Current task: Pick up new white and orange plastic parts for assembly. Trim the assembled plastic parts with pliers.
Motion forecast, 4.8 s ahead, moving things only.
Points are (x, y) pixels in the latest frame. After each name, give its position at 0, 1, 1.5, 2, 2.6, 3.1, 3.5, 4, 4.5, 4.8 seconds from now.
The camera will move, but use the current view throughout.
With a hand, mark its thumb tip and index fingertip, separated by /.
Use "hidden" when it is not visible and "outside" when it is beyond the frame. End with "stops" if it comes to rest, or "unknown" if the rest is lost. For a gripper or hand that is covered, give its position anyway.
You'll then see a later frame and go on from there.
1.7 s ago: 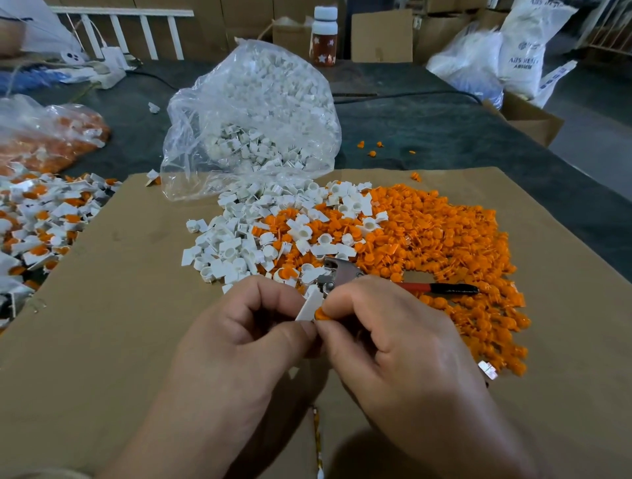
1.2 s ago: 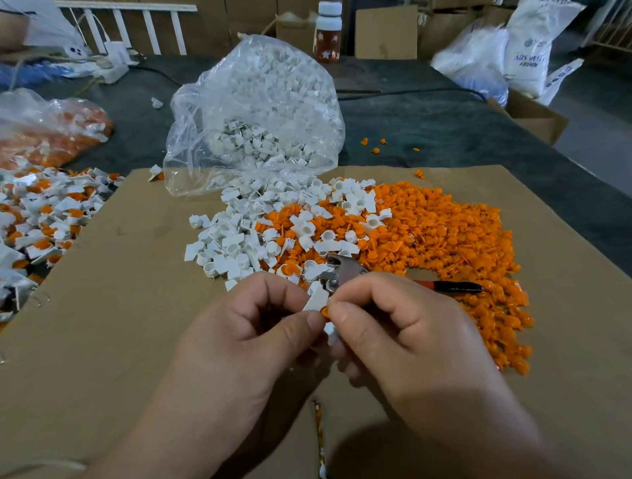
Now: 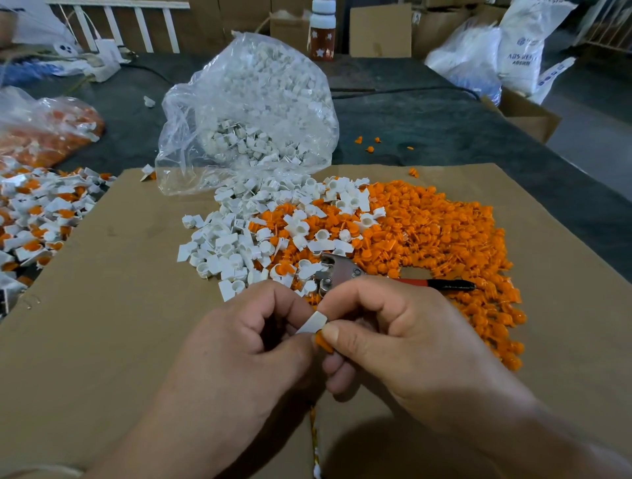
red-handled pliers: (387, 281) (371, 297) (384, 258) (364, 301) (357, 313) (357, 313) (359, 315) (368, 325) (359, 320) (373, 294)
white plastic part: (312, 323) (270, 287) (261, 277) (269, 279) (267, 278) (265, 279) (275, 284) (282, 288) (264, 278) (293, 302)
orange plastic plug: (323, 342) (281, 294) (272, 284) (281, 288) (280, 287) (278, 287) (288, 293) (296, 298) (277, 287) (304, 311)
left hand: (323, 348)/(320, 316) (281, 319)/(285, 293) (271, 311)/(270, 292) (285, 300)/(275, 291) (284, 294)/(276, 294) (277, 301)/(273, 287) (280, 305)/(282, 295) (288, 301)/(285, 297) (270, 293)/(269, 288) (293, 314)/(296, 323)
right hand: (325, 326)/(311, 318) (373, 321)/(371, 260) (398, 292)/(396, 248) (385, 329)/(360, 288) (382, 339)/(358, 290) (383, 336)/(354, 291) (380, 339)/(351, 291) (370, 338)/(374, 333) (354, 337)/(363, 318) (354, 319)/(373, 278)

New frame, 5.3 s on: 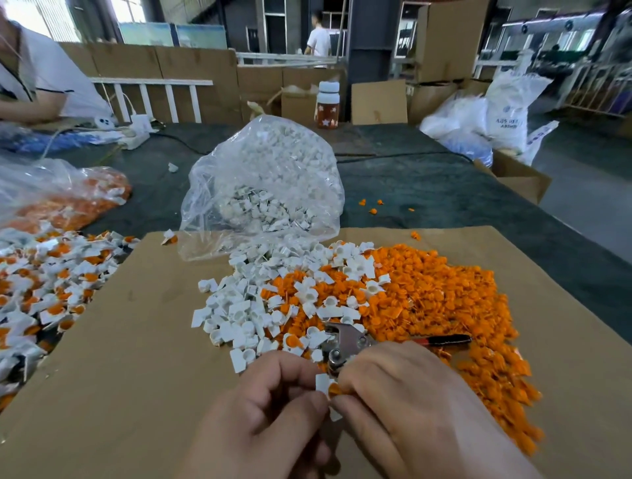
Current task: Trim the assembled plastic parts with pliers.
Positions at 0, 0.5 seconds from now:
white plastic part: (325, 384) (348, 417)
left hand: (331, 396)/(327, 392) (339, 427)/(333, 398)
right hand: (336, 400)/(347, 400) (347, 404)/(354, 440)

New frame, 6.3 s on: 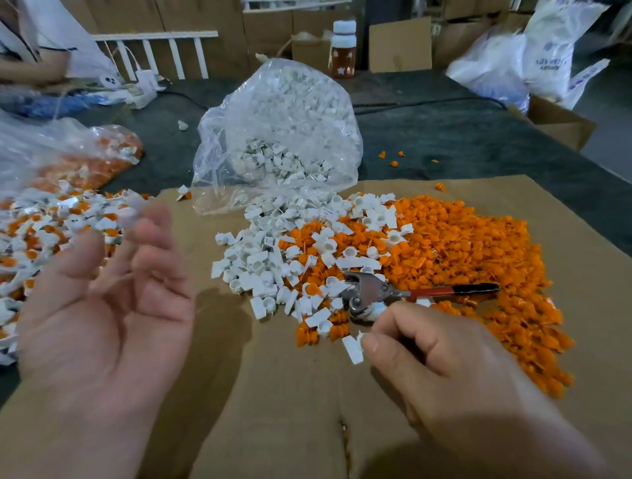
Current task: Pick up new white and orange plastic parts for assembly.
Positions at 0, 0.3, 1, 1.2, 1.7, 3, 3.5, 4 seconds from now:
white plastic part: (354, 348) (354, 348) (354, 348) (360, 358) (378, 367) hidden hidden hidden
white plastic part: hidden hidden (288, 332) (288, 331) (290, 313) (298, 325) (322, 343) (329, 342)
orange plastic plug: hidden hidden hidden hidden hidden hidden (349, 353) (368, 362)
right hand: (364, 341)/(367, 344) (332, 381)/(342, 301) (338, 362)/(342, 327) (340, 362)/(350, 338) (338, 361)/(373, 352) (346, 358)/(346, 350) (338, 363)/(339, 329) (351, 356)/(345, 340)

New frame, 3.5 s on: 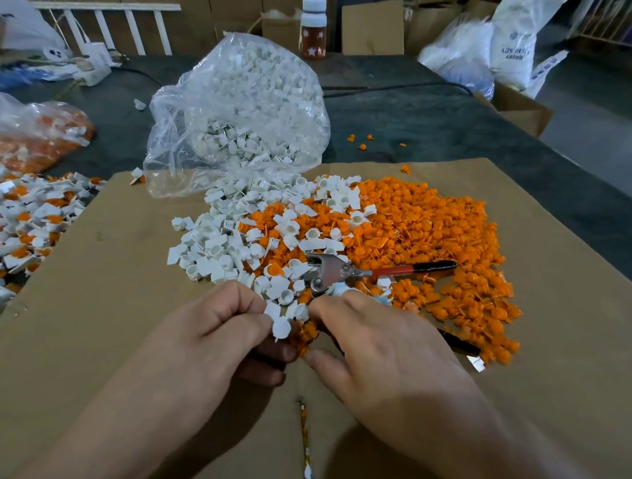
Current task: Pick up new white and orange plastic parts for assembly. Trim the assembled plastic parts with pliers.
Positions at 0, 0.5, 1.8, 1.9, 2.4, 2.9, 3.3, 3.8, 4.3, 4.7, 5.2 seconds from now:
red-handled pliers: (370, 275) (370, 275) (370, 275) (370, 275) (370, 275) (370, 275) (370, 275) (370, 275) (370, 275) (360, 294) (370, 264)
white plastic part: (279, 325) (287, 324) (292, 301) (292, 301) (285, 297) (288, 300) (292, 303) (295, 310) (291, 313) (254, 287) (250, 283)
orange plastic plug: (307, 334) (325, 341) (335, 296) (334, 297) (317, 303) (319, 297) (310, 314) (312, 316) (306, 320) (266, 293) (262, 288)
left hand: (268, 324)/(275, 330) (275, 331)/(285, 337) (296, 317)/(284, 317) (286, 317)/(283, 312) (289, 318)/(279, 317) (283, 313)/(284, 308) (295, 321)/(289, 302) (302, 327)/(299, 298) (308, 345)/(300, 317) (267, 318)/(262, 299) (265, 317)/(258, 294)
right hand: (295, 344)/(298, 311) (308, 336)/(302, 320) (340, 280)/(326, 288) (339, 284)/(325, 290) (317, 312)/(306, 289) (325, 306)/(305, 277) (306, 332)/(299, 302) (311, 321)/(297, 306) (309, 329)/(304, 326) (364, 313)/(363, 246) (367, 278)/(369, 259)

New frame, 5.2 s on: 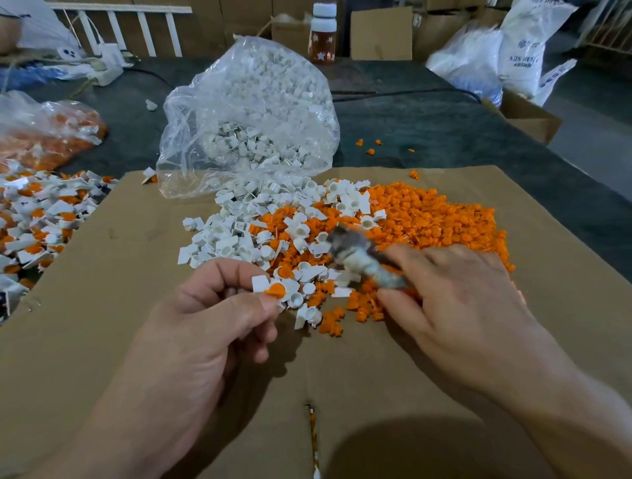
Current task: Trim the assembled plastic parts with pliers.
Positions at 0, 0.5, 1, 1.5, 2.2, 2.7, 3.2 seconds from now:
red-handled pliers: (381, 269) (357, 299) (351, 310) (354, 313) (356, 321) (356, 323) (364, 299)
white plastic part: (264, 284) (258, 277) (257, 278) (260, 281) (271, 285) (268, 282) (290, 310)
orange plastic plug: (275, 290) (271, 282) (270, 284) (273, 290) (284, 295) (280, 294) (301, 316)
left hand: (278, 319)/(271, 296) (271, 309)/(265, 293) (271, 305)/(268, 290) (281, 310)/(268, 292) (274, 304)/(278, 297) (268, 301)/(274, 290) (293, 330)/(292, 320)
right hand: (379, 283)/(379, 264) (393, 327)/(359, 272) (389, 335)/(351, 278) (393, 339)/(349, 278) (384, 345)/(360, 307) (373, 344)/(382, 338) (350, 328)/(366, 278)

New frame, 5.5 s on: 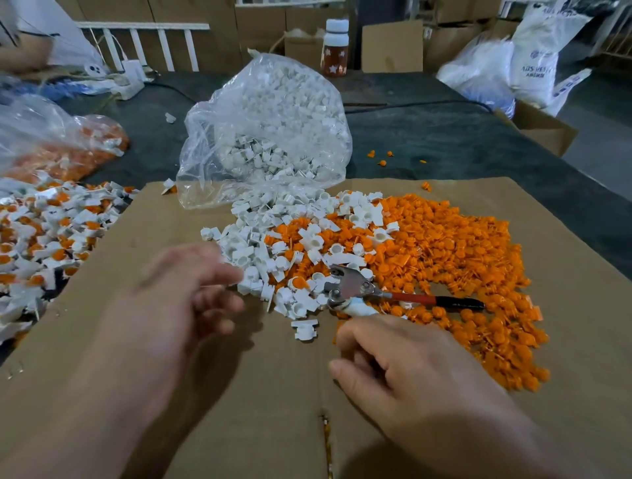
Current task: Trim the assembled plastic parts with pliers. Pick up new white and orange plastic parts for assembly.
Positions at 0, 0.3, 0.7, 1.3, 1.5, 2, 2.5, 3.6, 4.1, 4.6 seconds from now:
white plastic part: hidden hidden (286, 307) (307, 321) (322, 320) (331, 313) (324, 303) (333, 315) (320, 307) (308, 308)
orange plastic plug: hidden hidden hidden (329, 323) (330, 320) (343, 315) (352, 309) (346, 309) stops
left hand: (215, 250)/(222, 249) (291, 314)/(298, 260) (300, 315)/(305, 302) (326, 333)/(329, 308) (330, 329)/(336, 301) (337, 345)/(338, 290) (322, 318)/(321, 277) (319, 321)/(327, 300) (337, 345)/(340, 291) (322, 346)/(312, 286)
right hand: (322, 365)/(337, 348) (309, 370)/(308, 317) (310, 371)/(311, 329) (316, 337)/(326, 326) (329, 322)/(327, 327) (351, 312)/(339, 317) (356, 302)/(345, 319) (362, 312)/(347, 309) (355, 313)/(342, 317) (348, 323)/(334, 325)

